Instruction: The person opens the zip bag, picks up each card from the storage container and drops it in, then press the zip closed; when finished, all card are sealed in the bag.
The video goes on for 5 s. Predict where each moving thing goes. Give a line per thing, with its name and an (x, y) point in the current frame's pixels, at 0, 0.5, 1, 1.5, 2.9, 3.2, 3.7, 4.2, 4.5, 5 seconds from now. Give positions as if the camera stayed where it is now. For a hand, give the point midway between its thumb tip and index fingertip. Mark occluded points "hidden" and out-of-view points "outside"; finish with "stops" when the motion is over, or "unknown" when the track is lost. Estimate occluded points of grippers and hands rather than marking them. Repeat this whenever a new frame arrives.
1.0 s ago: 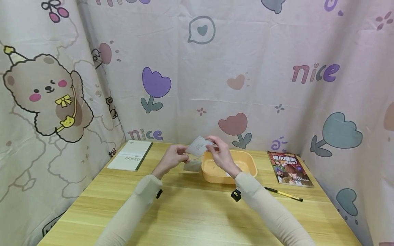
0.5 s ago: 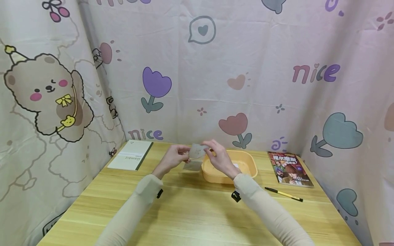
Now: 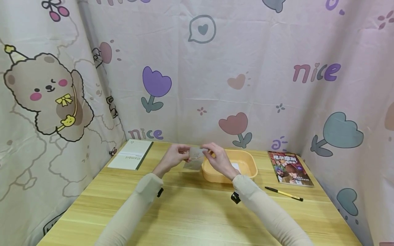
white paper card: (196, 155) (195, 159) (194, 162) stops
white paper card: (235, 167) (235, 167) (235, 167) (235, 167) (234, 168) (233, 169) (233, 168) (229, 168) (226, 165) (221, 162)
right hand: (198, 151) (199, 154) (200, 156) (209, 154) (230, 170) (230, 171) (229, 171) (226, 166) (224, 161) (221, 155)

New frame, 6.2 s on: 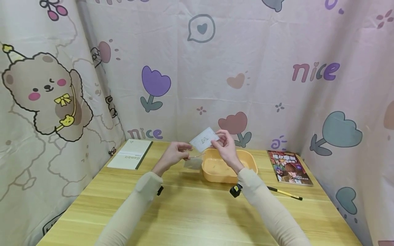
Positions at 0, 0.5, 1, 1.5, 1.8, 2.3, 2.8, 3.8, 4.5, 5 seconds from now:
white paper card: (204, 140) (201, 145) (199, 150) (196, 157) (193, 163) (193, 164) (193, 169) (193, 170) (193, 171) (190, 168)
right hand: (210, 138) (206, 141) (202, 146) (199, 151) (199, 155) (200, 154) (198, 152) (193, 155) stops

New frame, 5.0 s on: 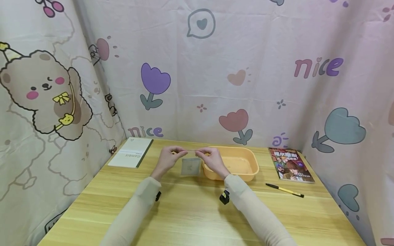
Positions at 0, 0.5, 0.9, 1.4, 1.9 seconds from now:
right hand: (191, 153) (191, 153) (191, 149) (198, 149) (205, 153)

